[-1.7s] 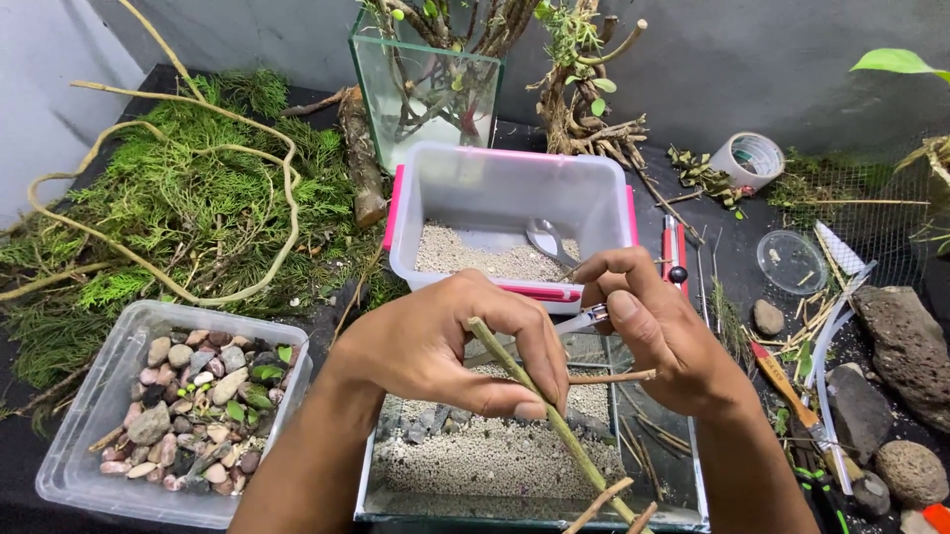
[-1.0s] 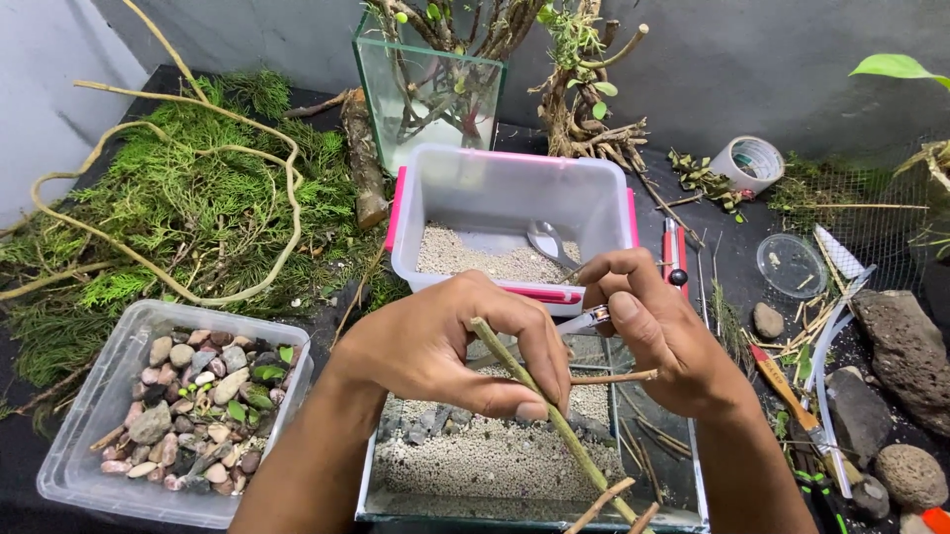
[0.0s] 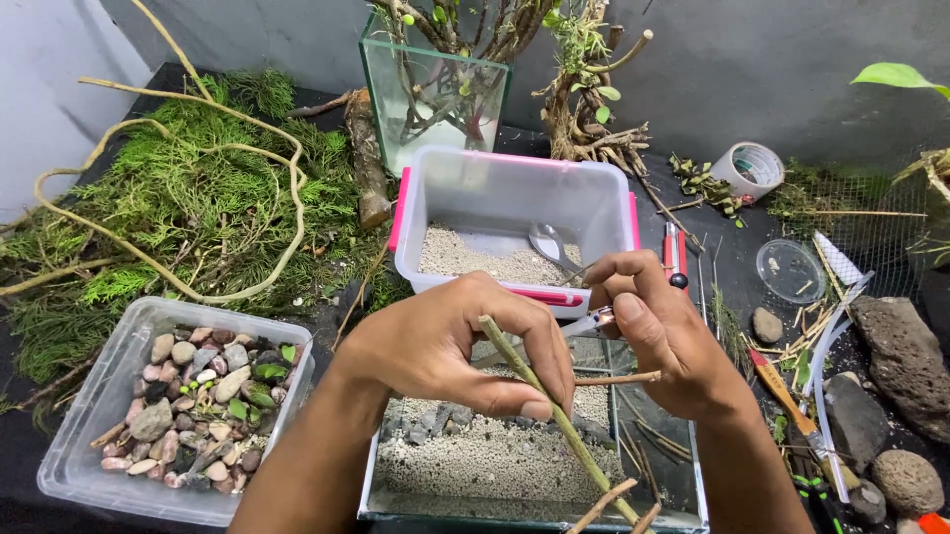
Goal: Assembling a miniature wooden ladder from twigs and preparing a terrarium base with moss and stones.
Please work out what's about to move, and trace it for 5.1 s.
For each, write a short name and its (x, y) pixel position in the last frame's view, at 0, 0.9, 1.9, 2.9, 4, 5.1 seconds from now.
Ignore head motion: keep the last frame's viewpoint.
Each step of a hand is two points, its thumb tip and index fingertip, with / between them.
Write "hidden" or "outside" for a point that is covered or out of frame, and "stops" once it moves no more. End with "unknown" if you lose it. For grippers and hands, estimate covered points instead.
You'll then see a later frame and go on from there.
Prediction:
partly built twig ladder: (558, 415) (559, 418) (560, 420) (561, 419) (575, 436) (572, 444)
red lighter: (603, 316) (602, 318) (603, 320) (603, 319) (690, 422) (701, 428)
right hand: (623, 301)/(588, 282) (622, 300)/(588, 282) (623, 302)/(588, 286) (624, 300)/(586, 287) (660, 419)/(683, 391) (726, 329)/(711, 309)

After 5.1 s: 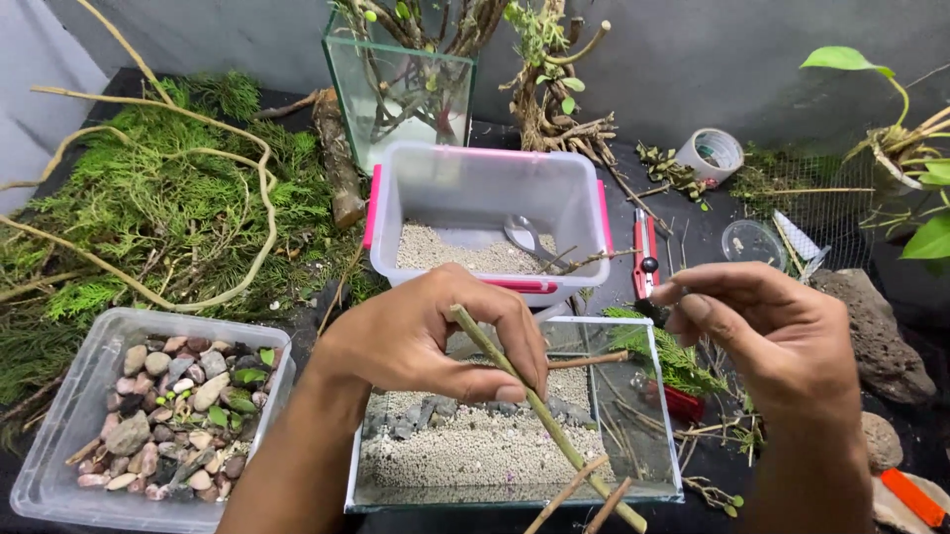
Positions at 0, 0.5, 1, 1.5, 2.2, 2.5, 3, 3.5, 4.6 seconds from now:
partly built twig ladder: (545, 415) (528, 401) (527, 397) (527, 397) (529, 400) stops
right hand: (688, 303)/(674, 284) (595, 315)/(588, 293) (588, 322)/(586, 298) (579, 322)/(578, 298) (581, 323)/(579, 302) (580, 323)/(579, 301) (579, 322)/(579, 300) (592, 328)/(587, 287) (580, 328)/(577, 312)

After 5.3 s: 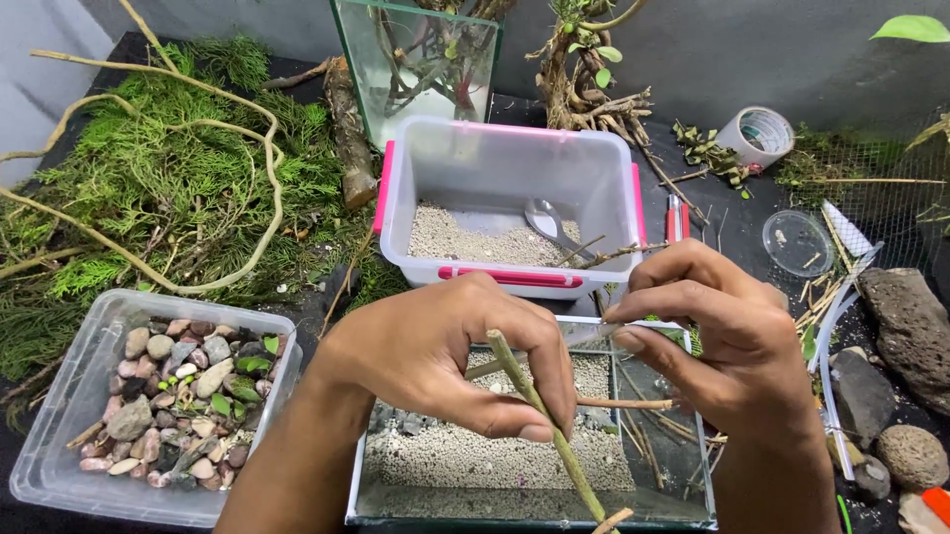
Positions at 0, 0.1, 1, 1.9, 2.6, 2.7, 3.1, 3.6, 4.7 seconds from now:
partly built twig ladder: (558, 438) (558, 438) (557, 438) (557, 438) (601, 438) (605, 442) (604, 446) (603, 443) (596, 436)
translucent glue stick: (585, 335) (585, 336) (584, 334) (585, 336) (603, 306) (605, 310) (604, 313) (603, 317) (597, 316)
left hand: (548, 436)/(566, 423) (549, 437)/(568, 424) (550, 437)/(566, 423) (546, 435)/(564, 422) (587, 434)/(583, 424) (588, 445)/(587, 431) (582, 444)/(590, 429) (584, 441)/(586, 429) (579, 431)/(580, 423)
right hand: (615, 336)/(612, 318) (617, 340)/(613, 319) (617, 335)/(610, 315) (619, 334)/(613, 324) (670, 302)/(648, 276) (661, 308)/(635, 278) (649, 314)/(628, 286) (639, 314)/(628, 294) (627, 316)/(623, 294)

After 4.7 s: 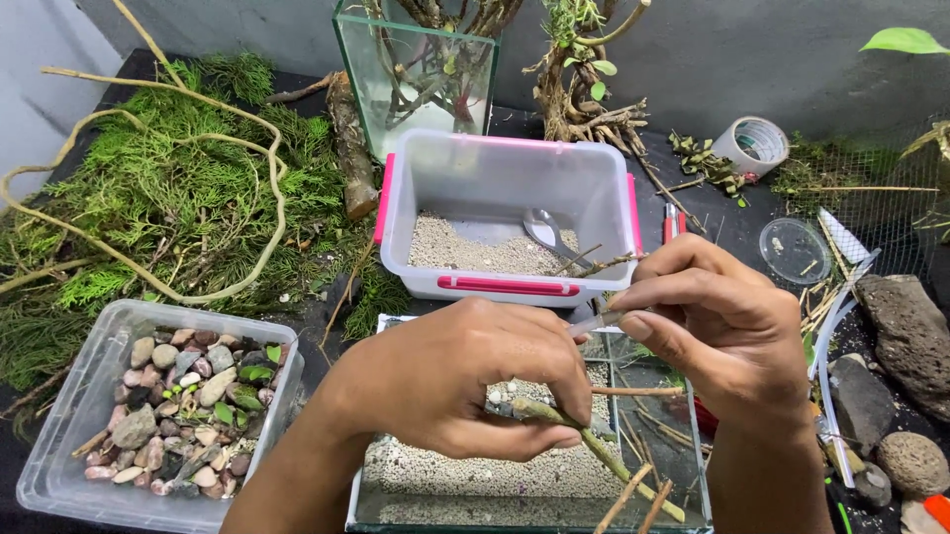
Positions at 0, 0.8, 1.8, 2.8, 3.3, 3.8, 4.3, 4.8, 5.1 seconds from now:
partly built twig ladder: (591, 441) (607, 433) (583, 356) (568, 430) (567, 445) stops
translucent glue stick: (592, 323) (581, 318) (563, 242) (585, 312) (592, 325) (597, 320) (594, 320) (592, 311) (590, 309)
left hand: (574, 436)/(575, 428) (580, 426)/(581, 414) (549, 344)/(555, 326) (558, 429)/(569, 416) (557, 447)/(567, 433) stops
right hand: (623, 323)/(618, 301) (742, 265)/(727, 276) (658, 294)/(644, 276) (595, 347)/(574, 316) (589, 345)/(571, 328) (594, 343)/(577, 331) (587, 345)/(579, 332) (586, 341)/(571, 326) (585, 338)/(570, 325)

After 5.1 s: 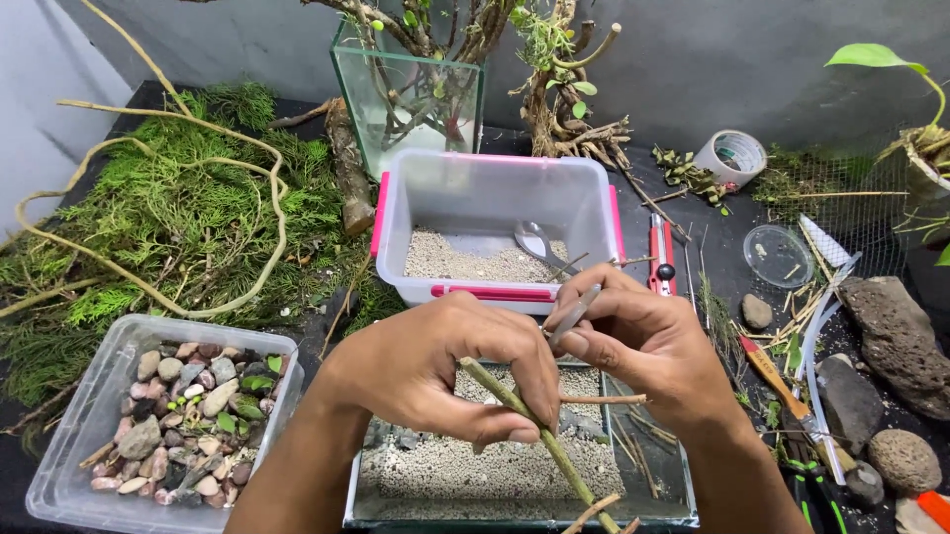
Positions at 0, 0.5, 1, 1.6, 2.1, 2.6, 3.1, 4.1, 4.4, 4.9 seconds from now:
right hand: (568, 341)/(554, 330) (567, 342)/(566, 337) (568, 346)/(555, 329) (570, 345)/(553, 330) (585, 328)/(588, 320) (581, 334)/(573, 321) (576, 344)/(557, 324) (577, 342)/(569, 331) (571, 344)/(557, 329) (570, 346)/(555, 332)

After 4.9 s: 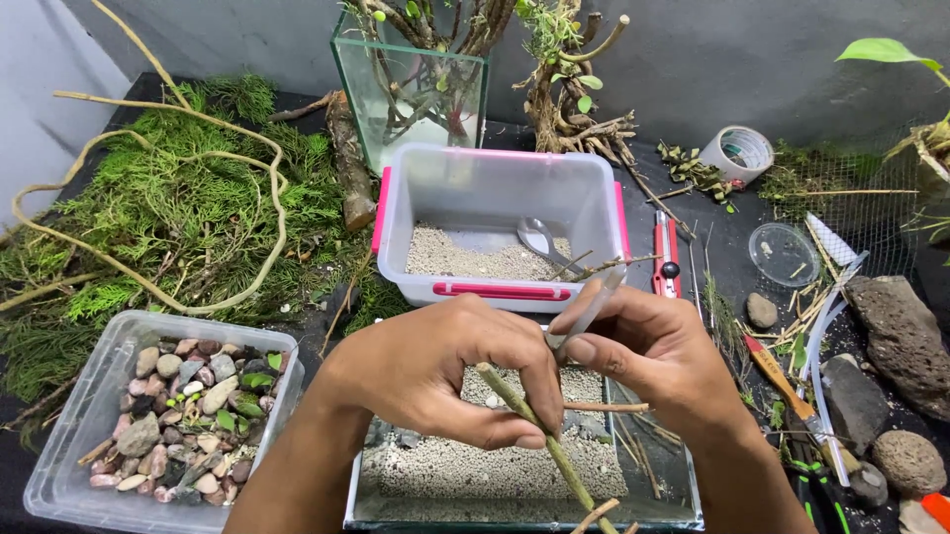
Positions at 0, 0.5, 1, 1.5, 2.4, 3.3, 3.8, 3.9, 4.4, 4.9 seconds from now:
translucent glue stick: (589, 310) (589, 315) (594, 322) (589, 322) (588, 323) (596, 328) (585, 325) (587, 325) stops
right hand: (575, 346)/(559, 332) (571, 352)/(556, 337) (570, 356)/(558, 342) (571, 357)/(565, 344) (576, 352)/(575, 343) (572, 361)/(564, 344) (573, 361)/(561, 340) (574, 358)/(556, 341) (572, 359)/(573, 346) (571, 361)/(571, 343)

